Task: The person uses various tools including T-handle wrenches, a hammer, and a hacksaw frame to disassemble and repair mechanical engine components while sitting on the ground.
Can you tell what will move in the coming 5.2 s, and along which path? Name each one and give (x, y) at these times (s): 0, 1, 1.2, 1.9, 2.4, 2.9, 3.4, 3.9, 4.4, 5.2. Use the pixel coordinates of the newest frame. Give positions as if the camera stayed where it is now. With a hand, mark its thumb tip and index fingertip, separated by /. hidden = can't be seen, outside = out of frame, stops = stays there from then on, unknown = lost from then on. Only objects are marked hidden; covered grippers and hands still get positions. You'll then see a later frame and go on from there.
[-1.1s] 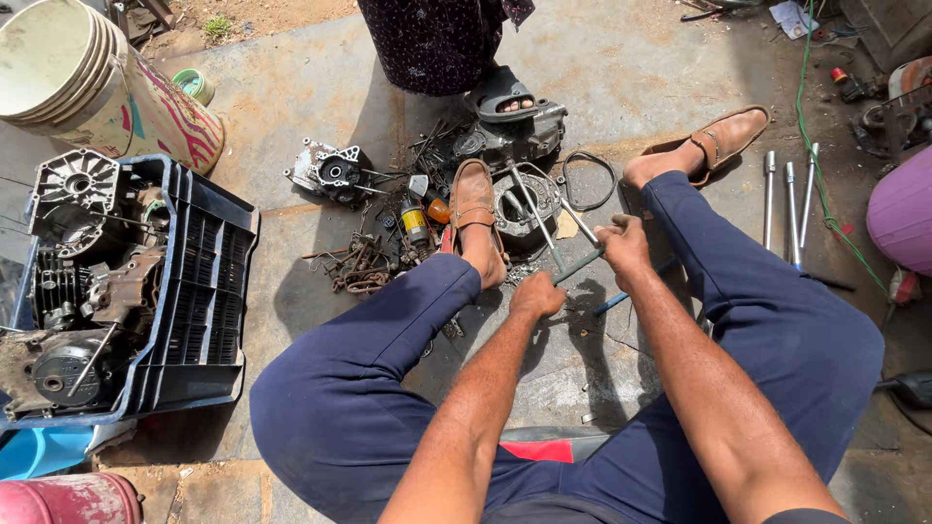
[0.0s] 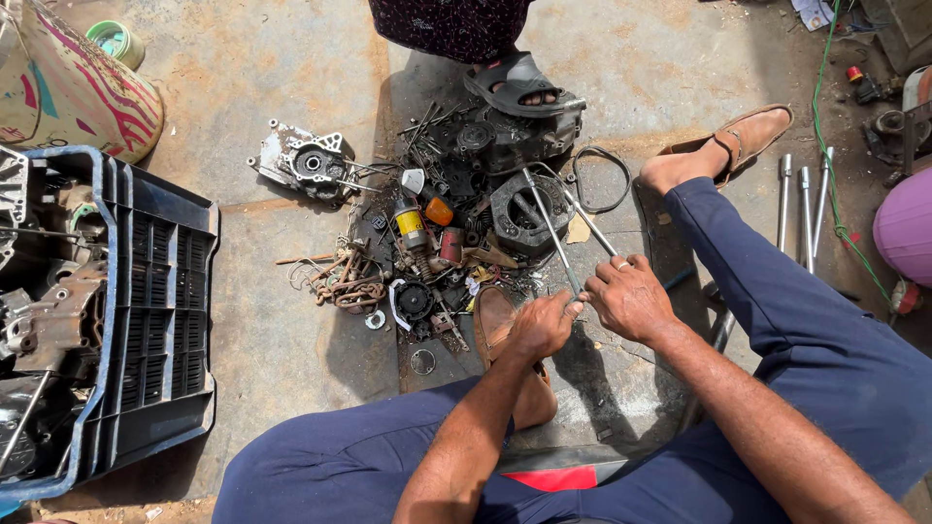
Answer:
T-handle wrench with dark green handle: (562, 255) (559, 268) (554, 263) (575, 278) (584, 283) (590, 281) (590, 280) (586, 275) (575, 271) (567, 274)
left hand: (580, 304)/(570, 302) (582, 309)/(565, 305) (582, 321)/(564, 319) (606, 341)/(583, 341) (622, 333)/(598, 340) (626, 328)/(605, 327) (631, 333)/(611, 334) (620, 324)/(596, 326) (602, 326)/(586, 323) (600, 312)/(588, 314)
right hand: (585, 295)/(594, 282) (631, 242)/(617, 279) (643, 241)/(617, 271) (687, 253)/(642, 283) (670, 242)/(647, 280) (644, 253)/(646, 287) (637, 262)/(646, 289) (652, 243)/(653, 268) (644, 245)/(626, 259) (640, 249)/(620, 261)

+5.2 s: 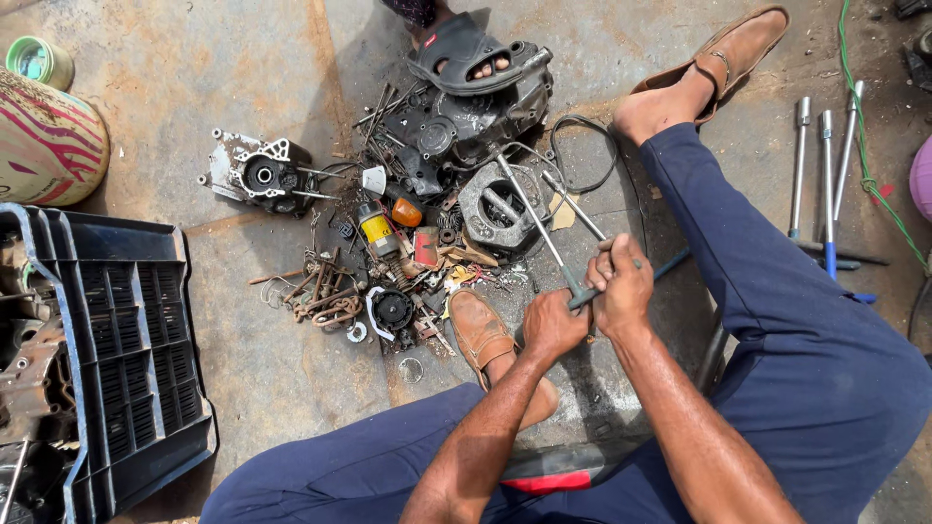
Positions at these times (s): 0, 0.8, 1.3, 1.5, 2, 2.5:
T-handle wrench with dark green handle: (558, 256) (584, 275) (595, 310) stops
grey engine crankcase cover: (484, 116) (484, 116) (484, 116) (495, 106) (490, 117) (435, 195)
left hand: (592, 300)/(581, 301) (591, 342)/(584, 318) (443, 148)/(457, 100) (434, 142)/(447, 100) (436, 175)/(406, 144) (407, 256)/(379, 223)
right hand: (631, 232)/(610, 246) (623, 313)/(613, 314) (558, 389)/(566, 371) (559, 402)/(565, 377) (575, 411)/(573, 373) (690, 318)/(718, 329)

